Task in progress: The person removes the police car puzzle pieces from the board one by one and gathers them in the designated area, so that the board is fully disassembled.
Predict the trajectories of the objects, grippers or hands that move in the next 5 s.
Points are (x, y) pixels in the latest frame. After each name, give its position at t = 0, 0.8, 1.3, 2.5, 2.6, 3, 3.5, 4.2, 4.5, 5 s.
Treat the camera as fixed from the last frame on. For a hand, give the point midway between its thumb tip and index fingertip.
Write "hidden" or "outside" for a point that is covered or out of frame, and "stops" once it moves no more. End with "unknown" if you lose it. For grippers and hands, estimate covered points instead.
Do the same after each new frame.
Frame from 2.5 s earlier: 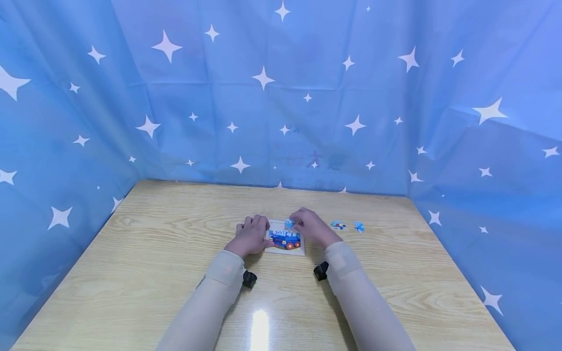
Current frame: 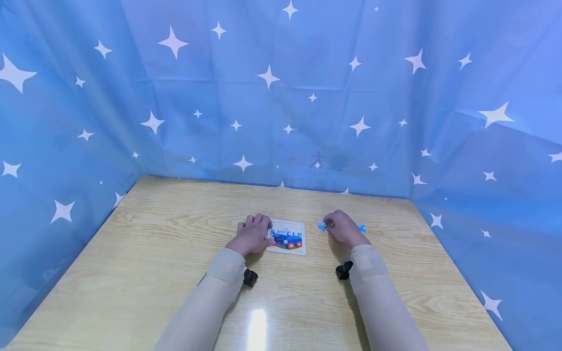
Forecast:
right hand: (332, 226) (314, 224) (304, 239) (305, 237) (305, 236) (308, 236) (308, 237) (304, 240) stops

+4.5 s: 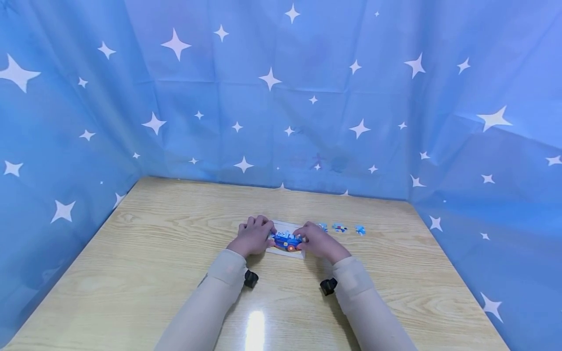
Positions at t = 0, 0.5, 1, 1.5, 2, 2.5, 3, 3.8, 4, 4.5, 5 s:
right hand: (301, 242) (301, 241) (290, 239) (286, 238) (287, 237) (289, 236) (295, 237) (304, 240) (305, 240) (305, 238) (304, 235)

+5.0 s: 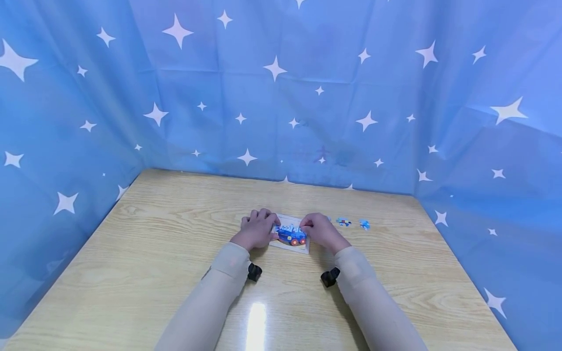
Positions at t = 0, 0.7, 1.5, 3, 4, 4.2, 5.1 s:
blue puzzle piece with dark edge: (301, 232) (301, 232) (302, 233) (316, 222) (345, 226) (351, 229) (371, 239)
right hand: (308, 229) (309, 235) (309, 236) (327, 222) (355, 228) (361, 230) (381, 240)

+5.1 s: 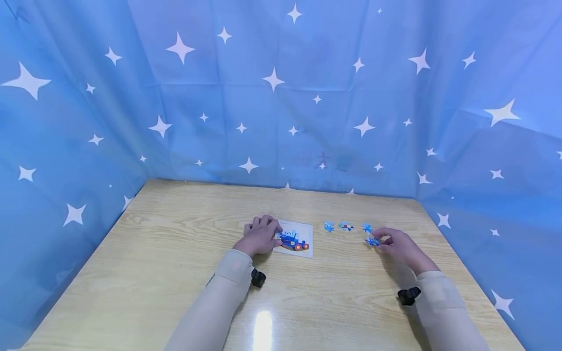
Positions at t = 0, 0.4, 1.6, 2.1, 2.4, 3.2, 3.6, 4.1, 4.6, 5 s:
right hand: (383, 243) (382, 245) (382, 244) (376, 237) (347, 231) (305, 235) stops

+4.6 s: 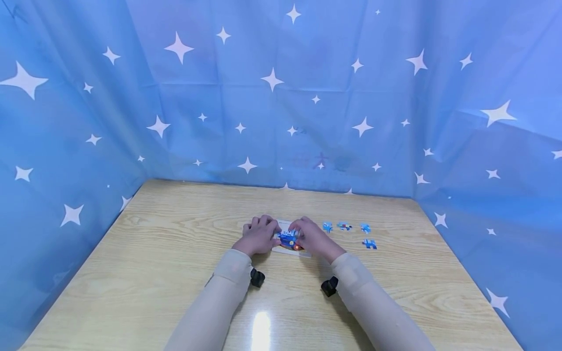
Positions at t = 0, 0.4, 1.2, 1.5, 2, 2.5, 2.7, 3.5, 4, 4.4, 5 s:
blue and white puzzle piece with badge: (292, 237) (292, 236) (300, 237) (303, 237) (309, 237) (314, 237) (316, 237) (324, 238) (330, 238) (333, 238) (340, 238)
right hand: (300, 237) (301, 236) (310, 236) (312, 236) (318, 238) (324, 237) (326, 237) (335, 238) (339, 238) (343, 237) (350, 239)

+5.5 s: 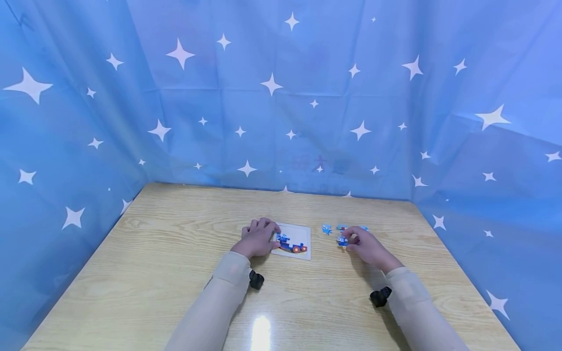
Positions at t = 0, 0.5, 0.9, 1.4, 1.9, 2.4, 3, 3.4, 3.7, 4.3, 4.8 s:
blue and white puzzle piece: (283, 238) (283, 238) (283, 238) (283, 238) (283, 238) (283, 238) (283, 238) (280, 238) (281, 239) (287, 237) (300, 236)
right hand: (352, 242) (355, 243) (357, 244) (356, 243) (338, 232) (299, 234) (292, 238) (288, 240) (285, 241) (294, 238) (307, 237)

